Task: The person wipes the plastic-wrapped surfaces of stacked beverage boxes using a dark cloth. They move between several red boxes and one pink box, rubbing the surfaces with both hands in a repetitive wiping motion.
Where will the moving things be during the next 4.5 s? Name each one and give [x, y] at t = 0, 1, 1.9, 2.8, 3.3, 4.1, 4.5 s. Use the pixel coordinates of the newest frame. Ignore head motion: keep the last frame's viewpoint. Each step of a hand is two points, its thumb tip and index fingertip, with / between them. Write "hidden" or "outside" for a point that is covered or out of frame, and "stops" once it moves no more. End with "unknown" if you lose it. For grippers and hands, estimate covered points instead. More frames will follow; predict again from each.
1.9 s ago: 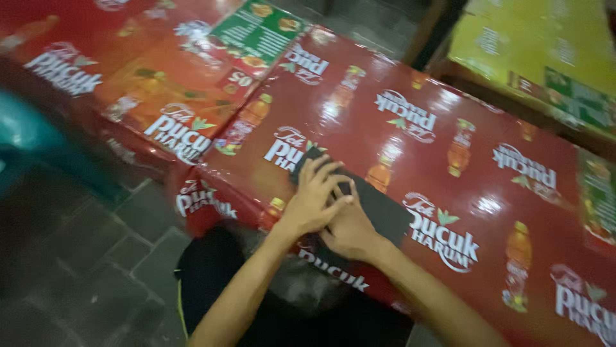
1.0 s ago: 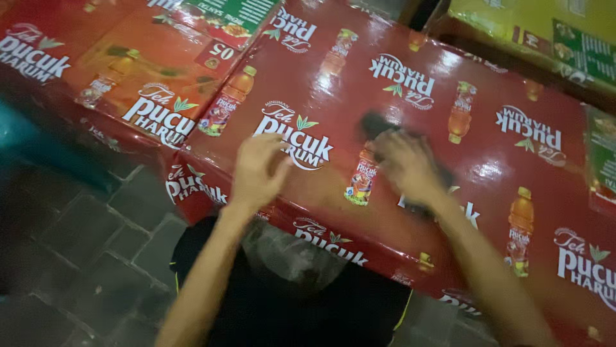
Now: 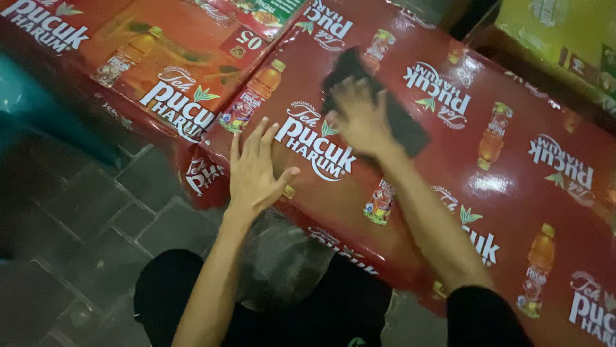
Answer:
dark grey wiping cloth: [373, 108] [377, 163] [353, 162] [315, 153] [326, 126] [420, 243] [467, 257]
left hand: [300, 169]/[272, 124] [298, 191]/[270, 132] [320, 165]/[283, 119] [297, 151]/[258, 118] [304, 152]/[265, 120] [434, 194]/[428, 156] [429, 233]/[445, 196]
right hand: [329, 116]/[335, 87] [350, 154]/[361, 133] [343, 168]/[345, 133] [286, 168]/[275, 133] [285, 139]/[301, 95] [412, 245]/[428, 208] [417, 239]/[461, 217]

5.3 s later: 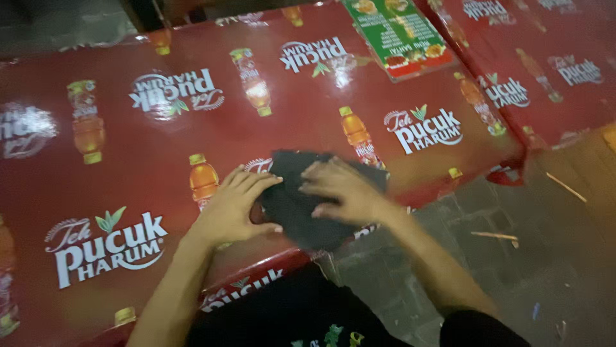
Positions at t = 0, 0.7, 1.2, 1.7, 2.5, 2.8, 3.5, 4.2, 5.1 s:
dark grey wiping cloth: [320, 198] [342, 195] [363, 194] [444, 142] [399, 137] [355, 126] [307, 107] [272, 115] [211, 125]
left hand: [279, 232]/[277, 179] [289, 226]/[284, 163] [373, 199]/[369, 149] [374, 207]/[367, 160] [329, 149]/[316, 118] [322, 122]/[309, 99] [258, 93]/[237, 72] [238, 75]/[219, 64] [156, 71]/[136, 53]
right hand: [317, 218]/[305, 186] [345, 209]/[335, 175] [342, 213]/[342, 175] [418, 135]/[444, 114] [379, 126]/[398, 99] [322, 138]/[324, 103] [274, 126]/[272, 89] [235, 126]/[230, 92] [222, 137]/[200, 114]

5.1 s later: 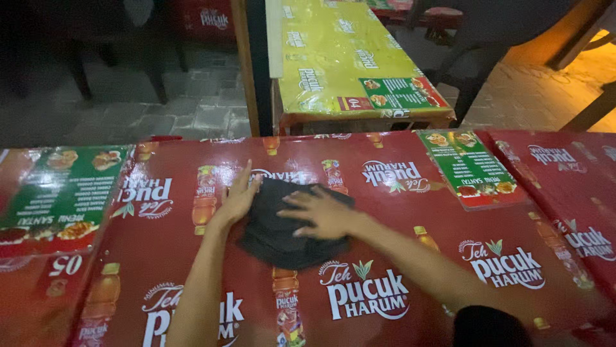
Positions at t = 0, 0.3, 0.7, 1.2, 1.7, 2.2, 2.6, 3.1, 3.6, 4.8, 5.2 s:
dark grey wiping cloth: [291, 222] [350, 164] [272, 227] [270, 194] [267, 165] [228, 165] [205, 192] [178, 196] [192, 197] [389, 199] [354, 208]
left hand: [263, 174]/[250, 156] [275, 181]/[262, 163] [254, 175]/[245, 160] [238, 175]/[240, 167] [178, 184]/[171, 168] [171, 184]/[167, 167] [162, 184]/[152, 165] [120, 182]/[119, 164] [157, 185]/[157, 168] [341, 178]/[339, 162] [354, 170]/[350, 155]
right hand: [297, 235]/[283, 210] [352, 158]/[362, 142] [272, 247]/[252, 220] [260, 209]/[260, 183] [232, 172]/[244, 153] [203, 160]/[219, 136] [194, 202]/[184, 179] [162, 224]/[146, 206] [168, 229]/[160, 197] [383, 200]/[389, 178] [329, 233]/[330, 196]

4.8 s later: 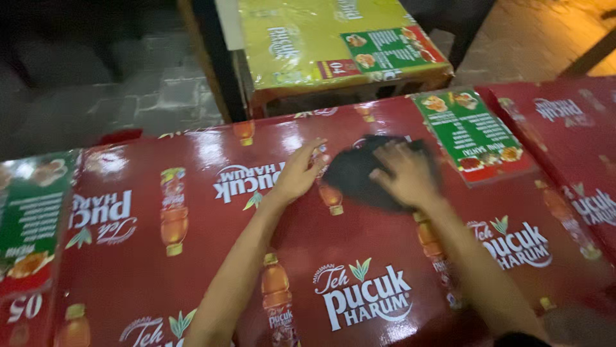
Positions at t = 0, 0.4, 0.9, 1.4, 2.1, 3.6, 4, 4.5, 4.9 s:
dark grey wiping cloth: [380, 173] [343, 189] [379, 134] [410, 173] [487, 187] [445, 174] [421, 172] [429, 155] [463, 136]
left hand: [325, 158]/[322, 139] [340, 147]/[334, 129] [330, 146]/[323, 128] [353, 168]/[351, 149] [414, 182]/[413, 156] [432, 143]/[411, 113] [425, 134]/[399, 116] [419, 122]/[381, 107] [424, 137]/[385, 105]
right hand: [374, 176]/[379, 151] [317, 220]/[315, 179] [341, 129]/[355, 106] [405, 166]/[419, 143] [486, 174]/[522, 163] [428, 180]/[428, 150] [402, 180]/[406, 145] [401, 163]/[410, 134] [447, 124]/[475, 112]

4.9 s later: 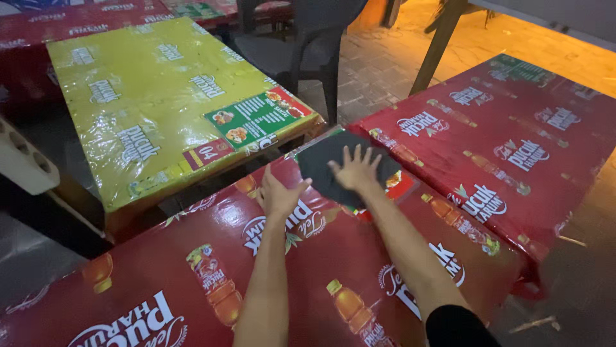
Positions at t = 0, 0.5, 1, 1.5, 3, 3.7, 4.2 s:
dark grey wiping cloth: [346, 168] [336, 189] [334, 188] [322, 176] outside outside outside
left hand: [311, 182]/[265, 164] [311, 185]/[264, 165] [313, 182]/[266, 165] [309, 168]/[266, 164] outside outside outside
right hand: [328, 162]/[347, 144] [330, 187]/[337, 159] [317, 201]/[316, 173] [298, 185]/[305, 157] outside outside outside

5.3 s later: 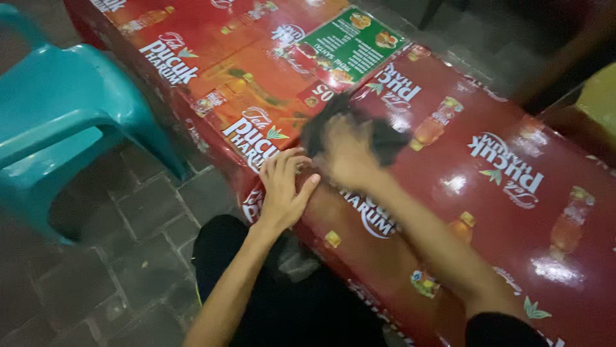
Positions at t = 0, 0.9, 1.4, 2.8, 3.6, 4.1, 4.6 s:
dark grey wiping cloth: [352, 139] [422, 268] [460, 258] [534, 306] outside outside [413, 289]
left hand: [317, 180]/[307, 160] [396, 233]/[396, 204] [429, 276]/[431, 232] [447, 327]/[454, 274] [443, 342]/[454, 287] [442, 341]/[454, 285] [421, 304]/[422, 258]
right hand: [318, 160]/[332, 123] [426, 282]/[435, 242] [420, 261]/[444, 236] [481, 285]/[530, 276] [452, 346]/[501, 333] outside [374, 314]/[387, 273]

